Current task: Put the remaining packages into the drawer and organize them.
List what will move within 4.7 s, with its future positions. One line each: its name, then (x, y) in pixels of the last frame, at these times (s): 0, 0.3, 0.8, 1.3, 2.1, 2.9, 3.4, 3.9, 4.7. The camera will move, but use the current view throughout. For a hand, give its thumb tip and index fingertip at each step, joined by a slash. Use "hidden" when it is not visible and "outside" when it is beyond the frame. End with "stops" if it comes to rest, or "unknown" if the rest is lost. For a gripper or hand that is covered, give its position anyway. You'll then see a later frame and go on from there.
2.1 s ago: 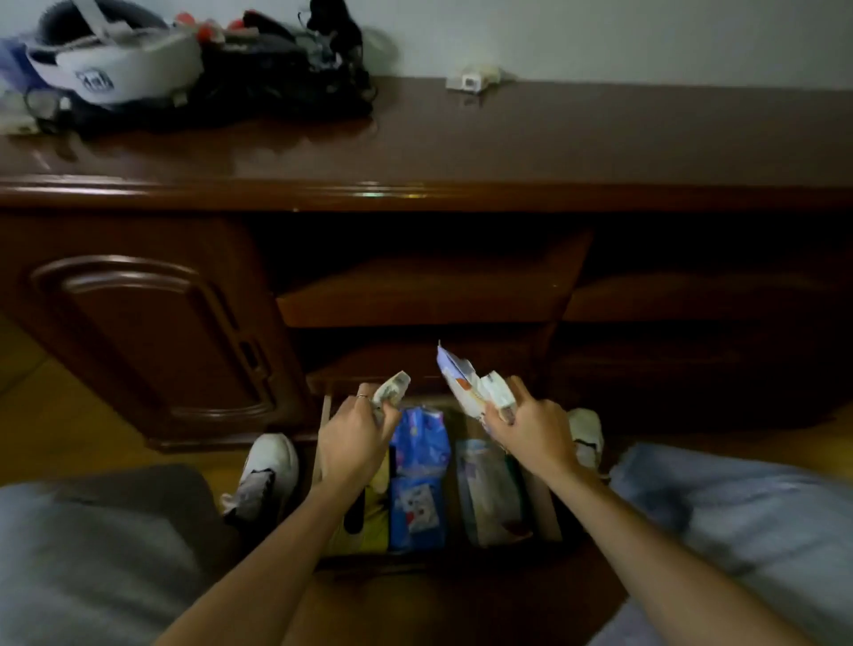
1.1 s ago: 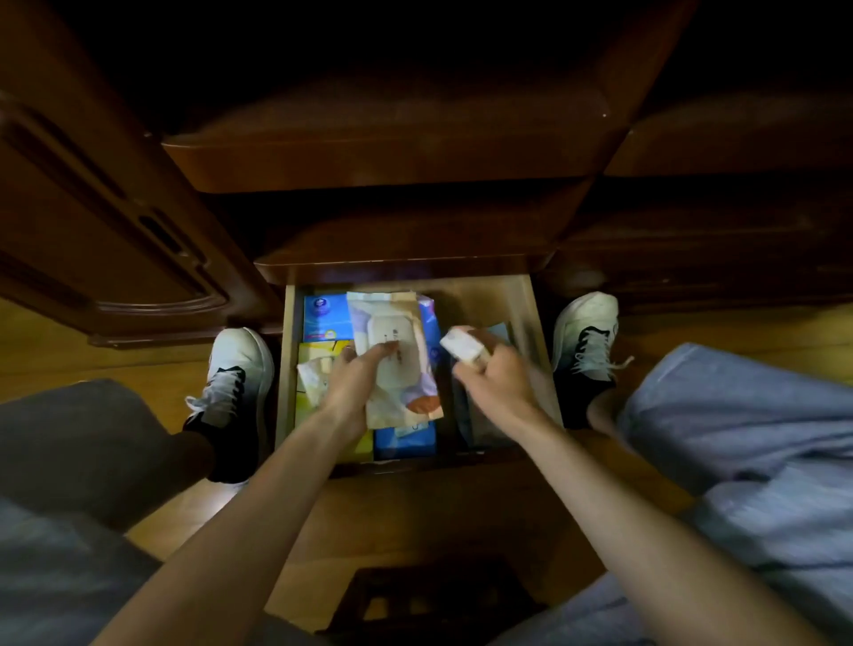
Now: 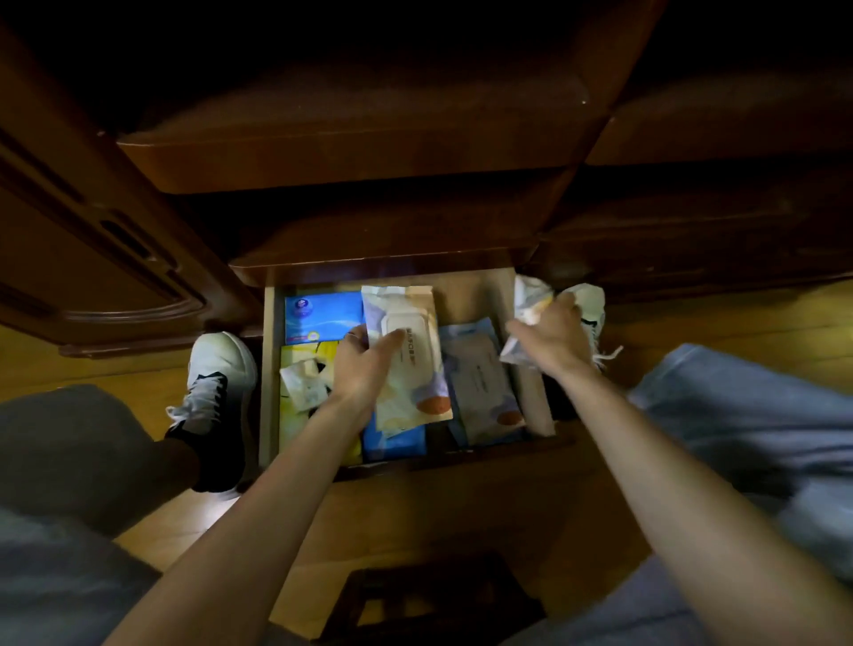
cream and lilac wet wipes pack: (407, 357) (492, 379) (501, 397) (480, 379) hidden hidden (448, 369) stops
white and teal wet wipes pack: (528, 320) (560, 352) (505, 355) (494, 379) (487, 391) stops
crinkled blue tissue pack: (397, 328) (397, 328) (397, 328) (397, 328) (397, 328) (394, 322) (446, 292) (456, 296) (464, 294)
cream pocket tissue pack: (536, 312) (569, 341) (511, 343) (506, 360) (413, 331) (353, 363) (351, 373) (350, 375) (336, 383)
left hand: (399, 332)/(393, 334) (467, 365)/(462, 360) (475, 388)/(472, 375) (485, 363)/(456, 325) (432, 331)/(424, 333) (362, 376)/(340, 379) (362, 379)/(340, 372) (361, 379)/(335, 369) (346, 389)/(324, 377)
right hand: (508, 323)/(551, 306) (542, 349)/(579, 337) (484, 355)/(522, 335) (495, 361)/(528, 341) (439, 305)/(418, 321) (380, 341)/(413, 328) (435, 279)/(435, 294) (449, 297)/(442, 301) (389, 307)/(390, 296)

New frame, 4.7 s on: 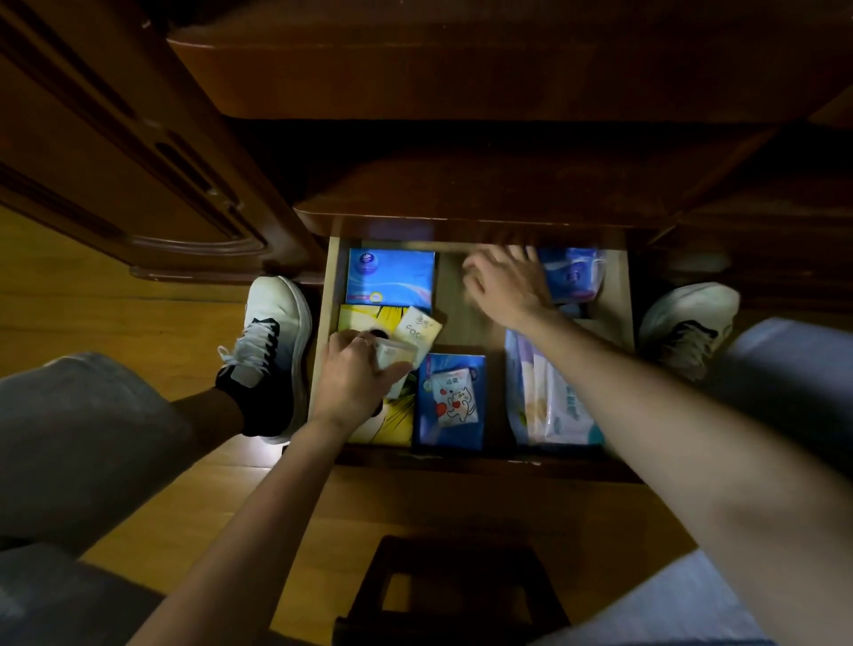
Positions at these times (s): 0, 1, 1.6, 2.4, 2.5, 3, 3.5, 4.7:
pale green pocket tissue pack: hidden (376, 395) (382, 355) (385, 376) (384, 376) (421, 347) (450, 284) (449, 292)
pale yellow pocket tissue pack: (417, 332) (442, 332) stops
cream pocket tissue pack: (393, 356) (382, 370) (374, 337) (378, 344) (377, 344) (390, 331) (372, 346) (480, 284)
white and red cartoon pocket tissue pack: (453, 397) (453, 397) (453, 397) (484, 318) (483, 330) (477, 337) stops
left hand: (404, 366)/(381, 347) (395, 380)/(376, 359) (394, 344)/(372, 330) (396, 345)/(377, 338) (395, 344)/(377, 338) (399, 321)/(398, 318) (376, 331)/(367, 325) (382, 327)/(382, 310)
right hand: (464, 277)/(466, 263) (457, 324)/(453, 310) (434, 358)/(447, 342) (485, 313)/(479, 295) (492, 315)/(483, 305) (417, 311)/(414, 308) (465, 275)/(456, 259) (496, 272)/(501, 261)

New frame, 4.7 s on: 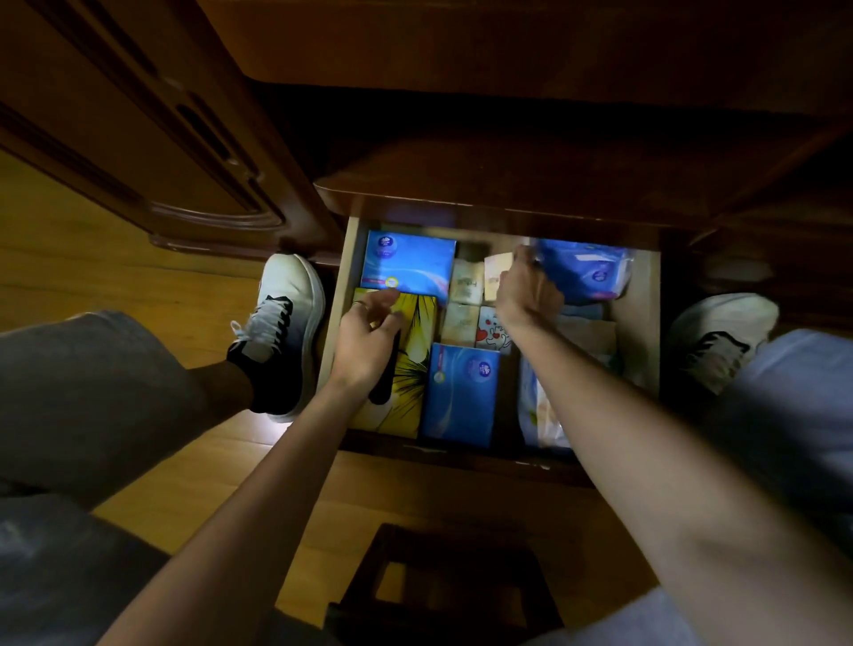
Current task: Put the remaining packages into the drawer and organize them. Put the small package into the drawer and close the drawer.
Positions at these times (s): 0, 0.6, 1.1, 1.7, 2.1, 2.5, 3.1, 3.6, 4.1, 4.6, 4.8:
patterned pinkish pocket tissue pack: hidden hidden hidden outside outside outside outside hidden outside (425, 343) (425, 359)
off-white pocket tissue pack: hidden hidden hidden outside outside outside outside hidden outside (523, 369) (515, 366)
left hand: (395, 312)/(396, 296) (400, 310)/(400, 299) (412, 346)/(403, 315) outside unknown
right hand: (517, 265)/(523, 254) (507, 292)/(530, 273) (509, 277)/(515, 270) outside unknown

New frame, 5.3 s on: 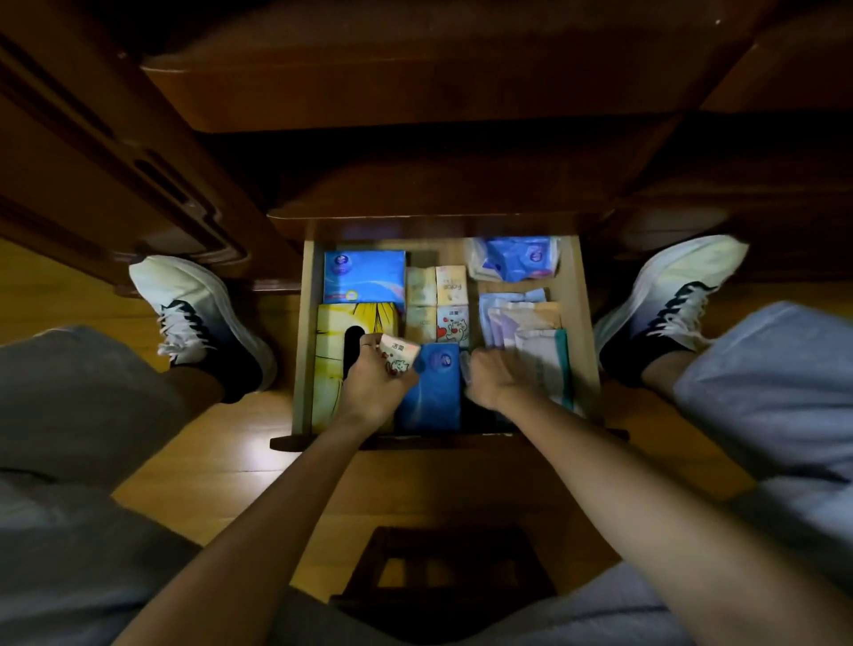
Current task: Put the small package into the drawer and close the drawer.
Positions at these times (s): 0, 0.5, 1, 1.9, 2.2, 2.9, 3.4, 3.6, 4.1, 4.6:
patterned pinkish pocket tissue pack: (397, 353) (398, 358) (401, 359) (459, 364) (483, 395) (479, 408) stops
left hand: (414, 375)/(385, 340) (414, 380)/(388, 345) (417, 381)/(393, 345) (464, 401)/(466, 359) (432, 372)/(423, 354) (439, 384)/(444, 366) (486, 409)/(488, 386) (481, 412)/(489, 389) (468, 398)/(478, 380) (468, 393)/(482, 375)
right hand: (470, 389)/(477, 377) (474, 396)/(468, 355) (480, 400)/(464, 355) (457, 375)/(450, 342) (485, 383)/(485, 374) (492, 380)/(480, 350) (486, 352)/(476, 341) (479, 351)/(476, 343) (477, 348)/(477, 346) (483, 343)/(478, 341)

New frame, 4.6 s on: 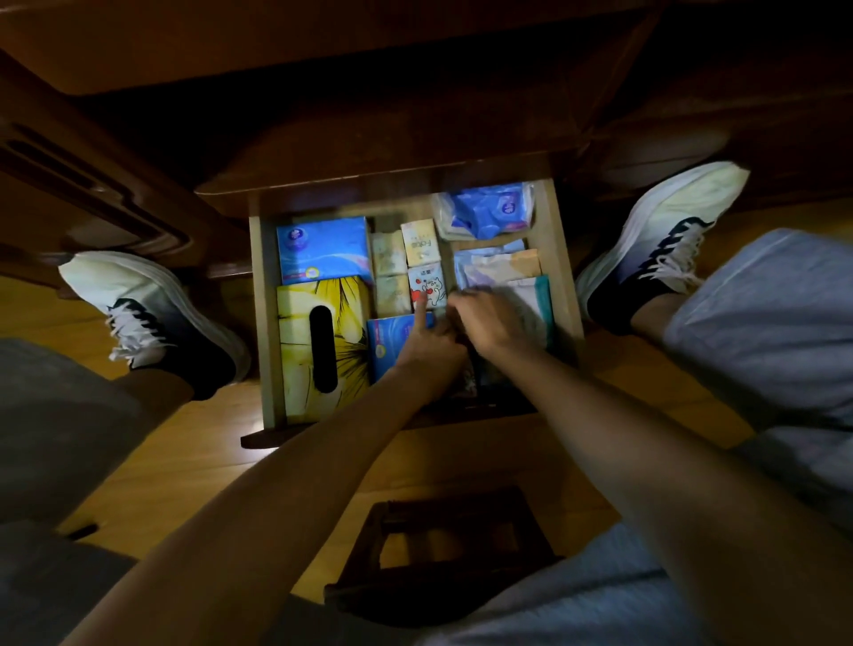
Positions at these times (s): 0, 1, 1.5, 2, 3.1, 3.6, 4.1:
crinkled blue tissue pack: (484, 212) (484, 212) (484, 212) (480, 212) (411, 268) (406, 242) (397, 255)
off-white pocket tissue pack: (458, 329) (436, 327) stops
left hand: (449, 363)/(462, 342) (383, 318)/(376, 303) (392, 282)/(385, 262) (433, 283)/(420, 222) (400, 280)/(395, 267) (399, 279)/(385, 245) (352, 281)/(351, 257)
right hand: (459, 309)/(455, 307) (403, 301)/(414, 256) (464, 250)/(480, 195) (490, 228)/(482, 195) (477, 253)/(410, 225) (410, 231)/(414, 238) (412, 261)/(417, 255)

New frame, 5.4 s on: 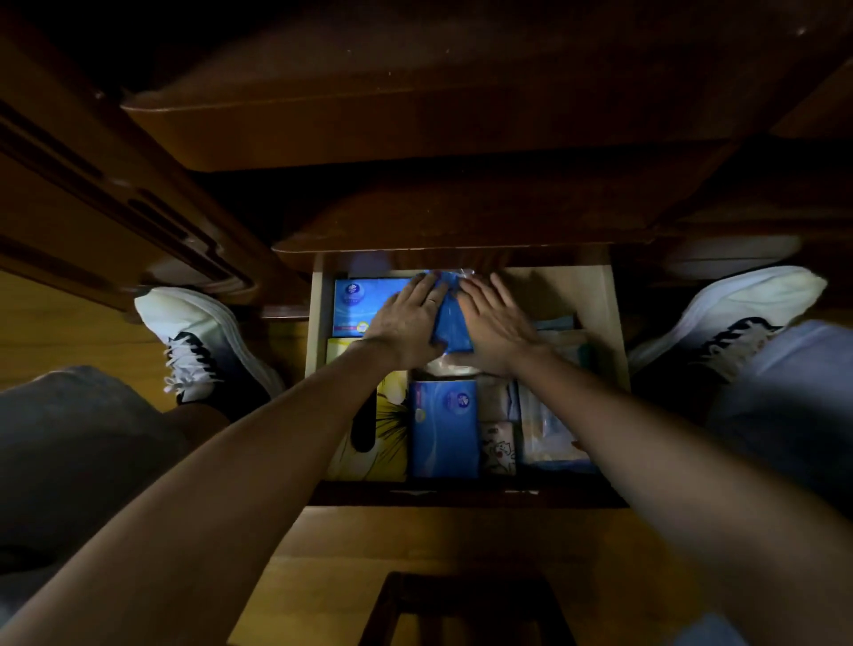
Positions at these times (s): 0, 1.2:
left hand: (449, 345)/(441, 277) (365, 447)/(362, 432)
right hand: (441, 354)/(458, 286) (510, 461)/(511, 431)

